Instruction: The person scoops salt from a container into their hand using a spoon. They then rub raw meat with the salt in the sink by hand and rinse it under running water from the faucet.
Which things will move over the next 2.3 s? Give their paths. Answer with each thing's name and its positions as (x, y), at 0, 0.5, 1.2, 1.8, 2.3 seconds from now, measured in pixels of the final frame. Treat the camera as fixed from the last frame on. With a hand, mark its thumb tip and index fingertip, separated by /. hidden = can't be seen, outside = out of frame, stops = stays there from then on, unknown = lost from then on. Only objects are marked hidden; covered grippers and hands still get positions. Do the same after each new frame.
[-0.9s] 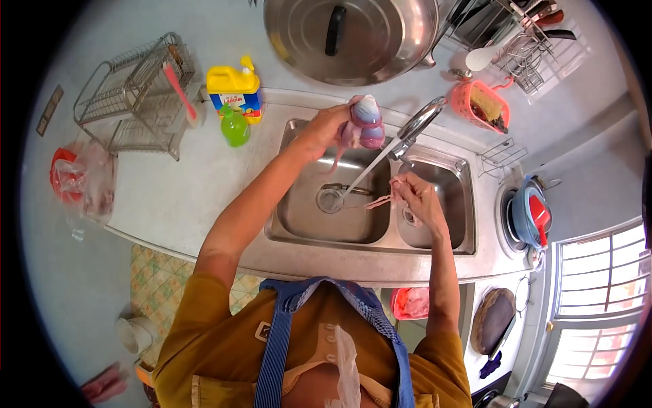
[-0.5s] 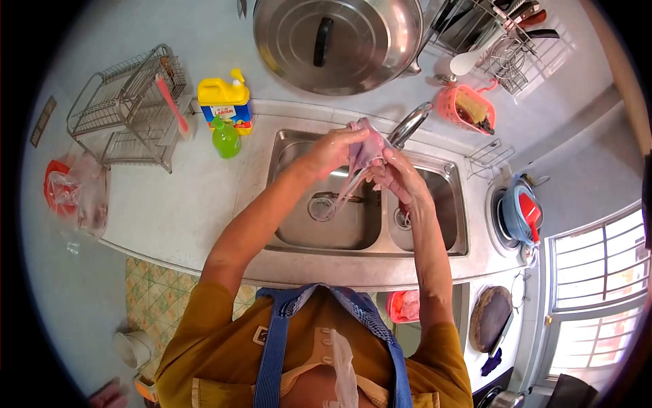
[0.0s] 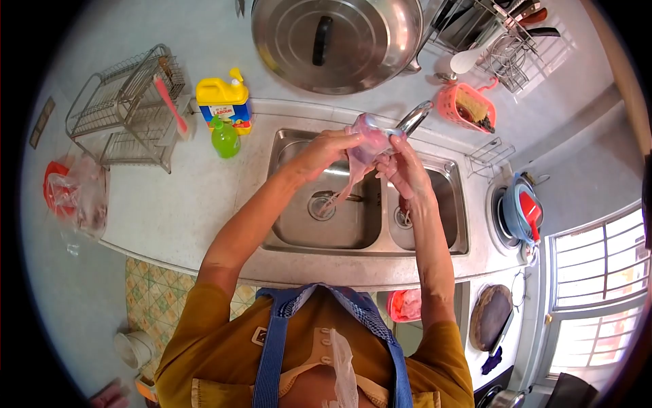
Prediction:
raw poultry gizzard with entrails: (368, 143) (358, 162) (345, 153) (345, 152) (320, 159)
left hand: (359, 137)/(373, 141) (353, 141)/(367, 146) (343, 153)/(358, 138) (345, 151)/(355, 130) (321, 158)/(329, 137)
right hand: (396, 135)/(387, 136) (374, 150)/(371, 154) (376, 166)/(374, 159) (367, 157)/(363, 162) (376, 173)/(373, 172)

